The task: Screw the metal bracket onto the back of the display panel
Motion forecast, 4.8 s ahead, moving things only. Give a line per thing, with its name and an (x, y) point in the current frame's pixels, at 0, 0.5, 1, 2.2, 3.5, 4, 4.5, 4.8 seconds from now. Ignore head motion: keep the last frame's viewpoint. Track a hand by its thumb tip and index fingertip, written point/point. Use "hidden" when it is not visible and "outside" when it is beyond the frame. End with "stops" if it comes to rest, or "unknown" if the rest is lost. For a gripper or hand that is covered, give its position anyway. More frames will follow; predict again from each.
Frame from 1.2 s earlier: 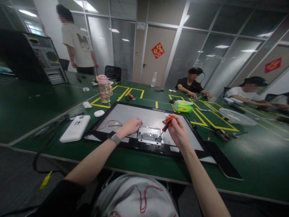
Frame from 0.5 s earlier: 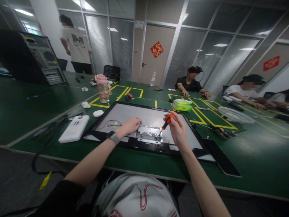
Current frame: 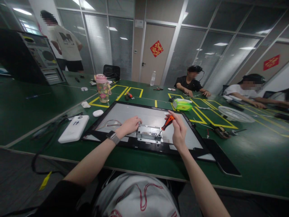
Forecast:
left hand: (138, 123)/(142, 124) (138, 123)/(140, 124) (140, 118)/(141, 120) (154, 137)/(151, 139) (152, 136)/(146, 138) (155, 143)/(147, 143) (154, 134)/(151, 136) (150, 127)/(152, 122)

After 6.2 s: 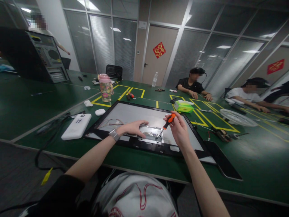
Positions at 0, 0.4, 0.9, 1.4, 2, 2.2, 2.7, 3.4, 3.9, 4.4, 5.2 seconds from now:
left hand: (145, 139)/(149, 124) (146, 124)/(147, 123) (143, 122)/(143, 125) stops

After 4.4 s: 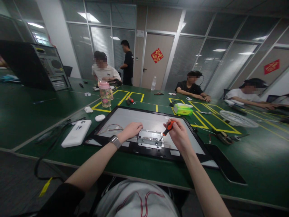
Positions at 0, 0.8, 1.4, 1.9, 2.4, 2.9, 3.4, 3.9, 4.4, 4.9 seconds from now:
right hand: (174, 123)/(171, 120) (174, 122)/(173, 121) (174, 123)/(172, 123) (175, 122)/(172, 123) (175, 121)/(171, 119) (174, 121)/(167, 120) (172, 121)/(166, 124) (174, 121)/(167, 122) (177, 119)/(166, 127) (176, 121)/(167, 126)

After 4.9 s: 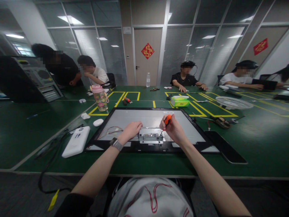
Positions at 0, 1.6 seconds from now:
orange and black screwdriver: (166, 124) (157, 125)
left hand: (141, 125)/(142, 127) (158, 115)/(161, 120)
right hand: (172, 114)/(165, 121) (173, 122)/(171, 121)

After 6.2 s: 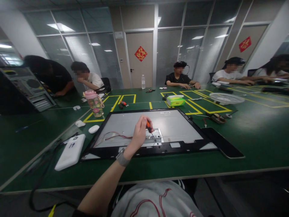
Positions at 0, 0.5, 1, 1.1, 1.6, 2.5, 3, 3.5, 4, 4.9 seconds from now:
orange and black screwdriver: (149, 128) (151, 127) (154, 125) (155, 124) (159, 125) (158, 126) (157, 125) stops
left hand: (146, 117)/(150, 122) (149, 119)/(155, 125) (149, 114)/(154, 122) (144, 115)/(148, 122) (140, 126)/(141, 129) stops

